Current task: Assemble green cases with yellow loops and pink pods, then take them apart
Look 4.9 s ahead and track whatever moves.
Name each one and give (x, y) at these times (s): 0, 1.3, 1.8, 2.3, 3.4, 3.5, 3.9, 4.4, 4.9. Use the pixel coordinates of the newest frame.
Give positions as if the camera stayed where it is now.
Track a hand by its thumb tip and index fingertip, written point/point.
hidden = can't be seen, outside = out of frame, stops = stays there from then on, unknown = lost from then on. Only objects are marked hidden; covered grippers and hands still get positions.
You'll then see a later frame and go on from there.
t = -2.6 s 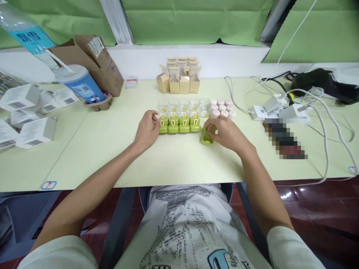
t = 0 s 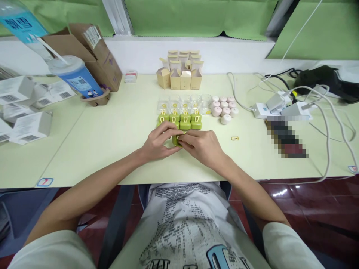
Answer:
green case: (176, 140) (176, 138) (178, 138) (178, 137) (185, 134) (185, 136) (182, 135) (203, 116) (209, 115)
left hand: (182, 141)/(184, 132) (183, 139)/(184, 131) (184, 140)/(184, 130) (184, 140)/(184, 131) (174, 134)/(181, 131) (175, 130)/(180, 135) (176, 127)/(174, 132) (164, 114)/(164, 119) (157, 116)/(154, 111)
right hand: (182, 138)/(179, 143) (181, 138)/(176, 142) (184, 137)/(178, 142) (184, 137)/(177, 141) (179, 132)/(185, 128) (177, 134)/(184, 130) (177, 136)/(181, 131) (204, 120)/(204, 104) (211, 117)/(206, 114)

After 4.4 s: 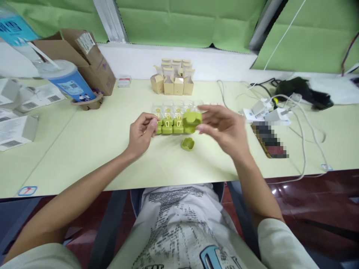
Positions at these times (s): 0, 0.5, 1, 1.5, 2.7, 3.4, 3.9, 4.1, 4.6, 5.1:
green case: (192, 121) (200, 120) stops
green case: (188, 143) (188, 143) (188, 143) (188, 143) (187, 144) (180, 151) (180, 155) (182, 156) (182, 158) (179, 154)
yellow loop: hidden hidden hidden hidden (225, 139) (181, 145) hidden hidden hidden hidden
left hand: (157, 119)/(157, 123) (150, 120)/(148, 116) (151, 122)/(150, 117) (151, 121)/(150, 117) (183, 158)/(187, 151) (177, 158)/(180, 141) (178, 161)/(178, 140) stops
right hand: (194, 124)/(194, 109) (202, 121)/(198, 118) (200, 125)/(196, 120) (205, 123)/(198, 121) (227, 145)/(226, 145) (183, 148)/(180, 152) (182, 151)/(181, 159) (183, 153)/(182, 161) (185, 155)/(182, 163) (185, 155)/(183, 164)

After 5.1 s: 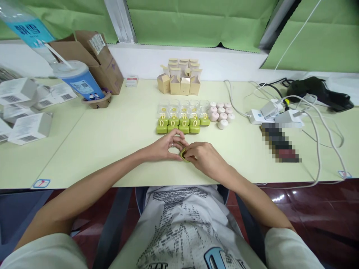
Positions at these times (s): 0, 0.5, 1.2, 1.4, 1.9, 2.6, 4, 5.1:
green case: (185, 154) (186, 153) (187, 152) (186, 151) (185, 145) (185, 143) (186, 147) (197, 131)
left hand: (185, 161)/(183, 141) (185, 160)/(182, 140) (185, 159)/(183, 140) (185, 159)/(183, 140) (185, 153)/(178, 134) (181, 140)/(181, 130) (185, 146)/(180, 145) (177, 131)/(179, 131)
right hand: (191, 155)/(188, 164) (192, 152)/(187, 160) (192, 152)/(186, 159) (191, 152)/(186, 159) (188, 141)/(188, 139) (181, 145)/(185, 138) (181, 148)/(184, 142) (197, 132)/(197, 124)

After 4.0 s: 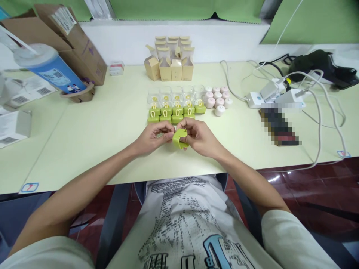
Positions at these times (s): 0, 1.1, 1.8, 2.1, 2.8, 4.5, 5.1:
green case: (180, 138) (189, 120) (200, 116) stops
left hand: (178, 138)/(172, 137) (168, 122)/(170, 122) (153, 120)/(156, 112) (155, 117)/(156, 112) (139, 102)/(136, 100) (132, 103)/(133, 105) (134, 105)/(136, 108)
right hand: (173, 141)/(176, 133) (189, 121)/(189, 112) (205, 120)/(199, 117) (204, 119)/(200, 113) (223, 85)/(222, 79) (234, 84)/(234, 77) (231, 85)/(224, 82)

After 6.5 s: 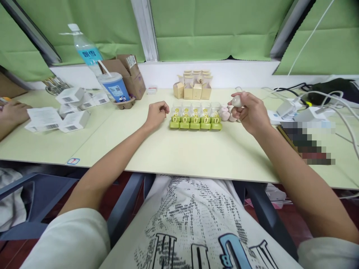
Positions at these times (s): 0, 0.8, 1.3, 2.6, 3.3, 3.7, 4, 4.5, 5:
green case: (174, 125) (174, 125) (174, 125) (189, 143) stops
green case: (176, 119) (176, 119) (175, 118) (168, 125) (194, 120) (194, 121) (194, 121) (195, 123) (198, 122)
pale pink pod: (237, 101) (232, 113) (232, 115) (229, 104) (205, 118) (203, 121) (203, 121) (203, 120) (203, 115)
left hand: (162, 114)/(168, 113) (166, 114)/(174, 116) (168, 117)/(176, 117) (173, 122)/(173, 120) (193, 119)/(197, 112) (195, 118)/(199, 113) (196, 120)/(198, 113) (198, 126)/(199, 113) (201, 126)/(199, 108)
right hand: (236, 92)/(236, 98) (227, 109)/(229, 103) (228, 114)/(229, 106) (223, 103)/(227, 97) (207, 122)/(208, 113) (208, 124)/(206, 116) (209, 124)/(203, 116) (207, 123)/(202, 115) (201, 128)/(200, 110)

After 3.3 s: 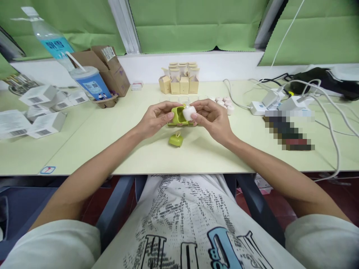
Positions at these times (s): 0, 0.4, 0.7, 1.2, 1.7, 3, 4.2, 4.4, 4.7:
green case: (179, 116) (179, 118) (179, 117) (180, 119) (182, 118) (185, 122) (188, 120) (188, 121) (185, 119)
pale pink pod: (189, 113) (187, 117) (187, 116) (187, 116) (187, 111) (187, 120) (181, 122) (181, 123) (179, 121)
left hand: (176, 115)/(181, 107) (178, 113)/(184, 109) (179, 117)/(183, 109) (182, 123)/(185, 108) (186, 122)/(183, 103) (192, 127)/(190, 114) (179, 116)/(184, 108) (180, 121)/(187, 108) (188, 132)/(188, 108)
right hand: (191, 117)/(192, 107) (192, 119)/(190, 112) (192, 120)/(187, 111) (191, 118)/(187, 110) (185, 125)/(184, 105) (185, 124)/(188, 117) (184, 133)/(178, 113) (184, 134)/(180, 114) (187, 127)/(182, 114)

